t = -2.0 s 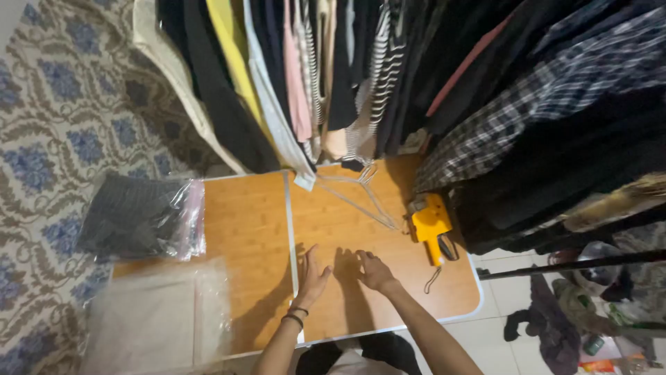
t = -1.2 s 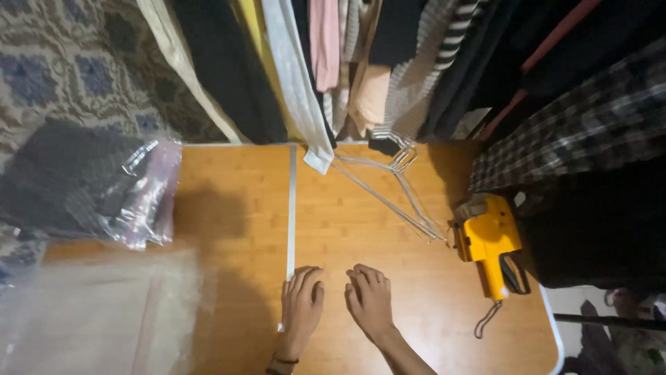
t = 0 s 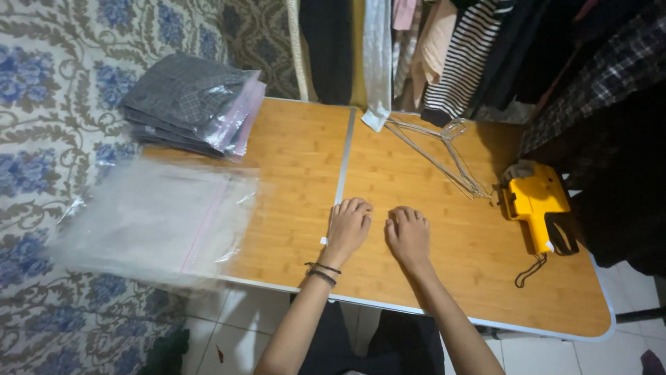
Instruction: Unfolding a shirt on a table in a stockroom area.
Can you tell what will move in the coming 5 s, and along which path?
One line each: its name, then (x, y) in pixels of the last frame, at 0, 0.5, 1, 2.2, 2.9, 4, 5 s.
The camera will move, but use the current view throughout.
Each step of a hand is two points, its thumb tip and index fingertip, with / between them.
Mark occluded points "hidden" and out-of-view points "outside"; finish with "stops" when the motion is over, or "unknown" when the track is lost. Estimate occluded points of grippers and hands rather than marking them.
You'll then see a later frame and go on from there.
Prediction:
folded dark plaid shirt: (185, 96) (185, 96) (185, 96) (163, 99) (216, 123) (342, 189) (364, 224)
clear plastic bag with pink zip: (193, 98) (193, 98) (193, 98) (170, 100) (223, 122) (348, 190) (367, 219)
left hand: (369, 215)/(370, 209) (360, 212)/(361, 208) (253, 168)/(246, 159) (184, 132)/(178, 124) (187, 152)/(196, 148) (319, 201)/(308, 193) (379, 297)/(381, 295)
right hand: (389, 222)/(392, 214) (379, 218)/(381, 211) (288, 173)/(286, 158) (208, 108)/(204, 118) (246, 132)/(243, 122) (383, 200)/(378, 192) (408, 190)/(410, 182)

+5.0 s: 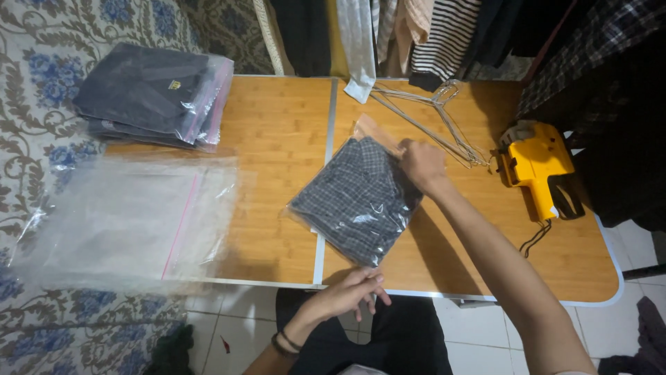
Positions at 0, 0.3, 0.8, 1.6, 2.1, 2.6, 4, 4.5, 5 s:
folded dark plaid shirt: (357, 200) (352, 200) (344, 195) (327, 163) stops
clear plastic bag with pink zip: (359, 195) (355, 195) (350, 194) (331, 170) stops
left hand: (377, 273)/(380, 271) (358, 263)/(367, 266) (321, 208)/(315, 185) (316, 177)/(315, 159) (366, 224)/(366, 219) (363, 222)/(362, 218) (355, 233)/(354, 231) (357, 227)/(360, 224) (355, 241)/(354, 237)
right hand: (399, 158)/(401, 150) (392, 176)/(401, 146) (385, 202)/(398, 185) (388, 224)/(383, 225) (376, 220)/(368, 223) (370, 222)/(363, 222) (364, 229)/(358, 232) (355, 246)/(354, 253) (358, 249)/(350, 253)

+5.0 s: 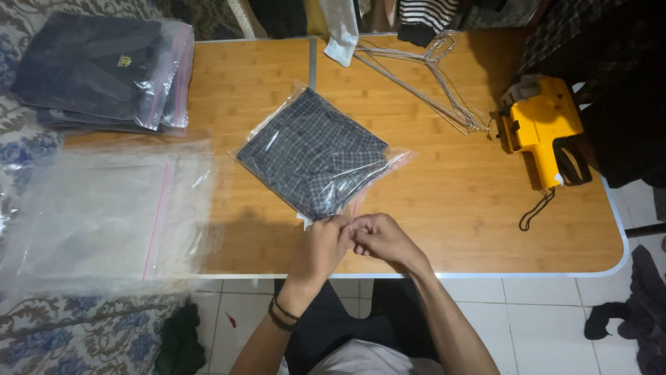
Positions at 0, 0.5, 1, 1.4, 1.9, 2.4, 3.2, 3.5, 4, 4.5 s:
folded dark plaid shirt: (312, 152) (310, 154) (313, 157) (317, 160) (314, 167) (315, 168) (318, 170) stops
clear plastic bag with pink zip: (317, 158) (316, 160) (319, 162) (323, 166) (320, 171) (322, 173) (325, 175) (325, 176) stops
left hand: (349, 227)/(347, 223) (350, 230)/(347, 210) (347, 234)/(343, 239) (341, 230)/(346, 242) (349, 237)/(340, 242) (341, 232)/(333, 241) (347, 208)/(347, 204) (372, 224)/(367, 212) (370, 196)/(374, 191) (388, 205)/(383, 192)
right hand: (353, 234)/(344, 239) (353, 232)/(350, 243) (352, 239)/(348, 241) (348, 233)/(345, 241) (356, 223)/(350, 221) (362, 232)/(365, 234) (379, 225)/(379, 228) (387, 207)/(386, 204) (395, 208)/(392, 209) (407, 191)/(406, 192)

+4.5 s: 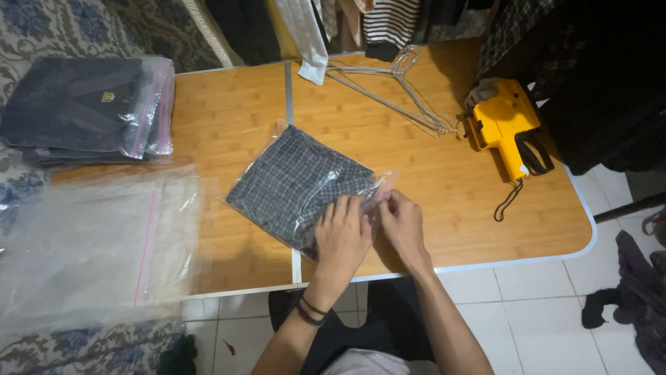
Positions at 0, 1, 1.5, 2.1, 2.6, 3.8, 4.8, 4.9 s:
folded dark plaid shirt: (300, 190) (300, 188) (300, 188) (309, 190) (309, 189) (316, 193) (374, 217) (383, 218)
left hand: (363, 214)/(358, 202) (340, 182)/(341, 176) (385, 214)/(382, 200) (265, 173)/(250, 160) (271, 172)/(252, 158) (263, 167)/(268, 153) (266, 174)/(254, 152) (265, 175)/(253, 153)
right hand: (382, 199)/(382, 201) (393, 200)/(391, 208) (390, 214)/(393, 211) (360, 221)/(366, 200) (350, 206)/(349, 204) (352, 208)/(381, 180) (428, 222)/(425, 210) (436, 222)/(434, 211)

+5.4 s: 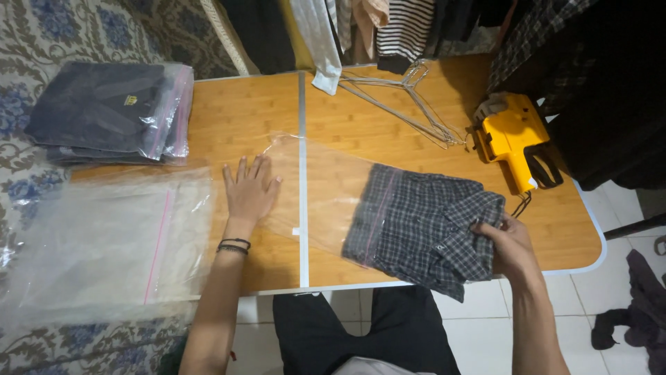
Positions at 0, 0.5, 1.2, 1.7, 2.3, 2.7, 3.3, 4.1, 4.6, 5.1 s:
folded dark plaid shirt: (423, 229) (443, 231) (463, 231) (452, 227) stops
clear plastic bag with pink zip: (319, 201) (311, 195) (311, 193) (302, 189) (288, 182) stops
left hand: (277, 177)/(266, 155) (270, 176)/(256, 155) (328, 195)/(324, 169) (360, 209)/(352, 185) (340, 239)/(340, 226) (341, 256)/(338, 240) (345, 260)/(342, 241) stops
right hand: (475, 227)/(476, 217) (498, 232)/(498, 228) (516, 227)/(530, 216) (459, 220)/(465, 203) (362, 215)/(354, 202) (356, 228)/(348, 217) (358, 239)/(347, 231) (352, 222)/(354, 213) (357, 200)/(360, 194) (365, 170)/(369, 167)

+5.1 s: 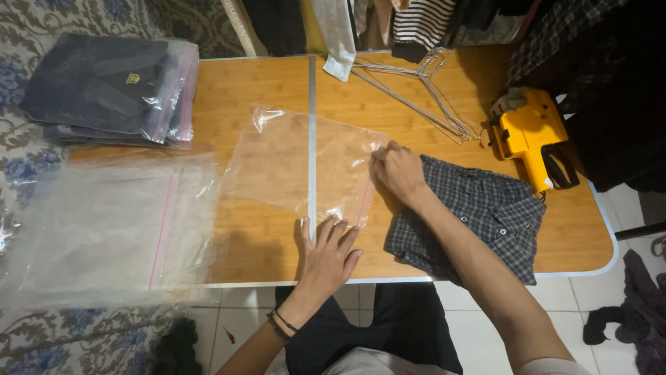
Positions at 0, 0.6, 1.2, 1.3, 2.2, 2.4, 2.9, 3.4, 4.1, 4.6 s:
clear plastic bag with pink zip: (304, 167) (302, 166) (303, 165) (303, 164) (316, 189) (318, 187) (318, 185) (309, 189) (293, 183) (201, 173)
left hand: (360, 251)/(355, 229) (360, 251)/(355, 227) (360, 252)/(355, 228) (359, 251)/(354, 228) (282, 153)/(272, 133) (283, 143)/(265, 120) (283, 146)/(267, 123) (228, 135)/(225, 125) (241, 147)/(234, 138) (145, 139)/(151, 120)
right hand: (379, 159)/(383, 156) (382, 147)/(381, 140) (382, 144)/(381, 139) (381, 143)/(382, 142) (343, 166)/(355, 140) (342, 171)/(354, 144) (341, 167)/(355, 141) (345, 161)/(362, 136) (358, 155)/(374, 134) (293, 160)/(307, 139)

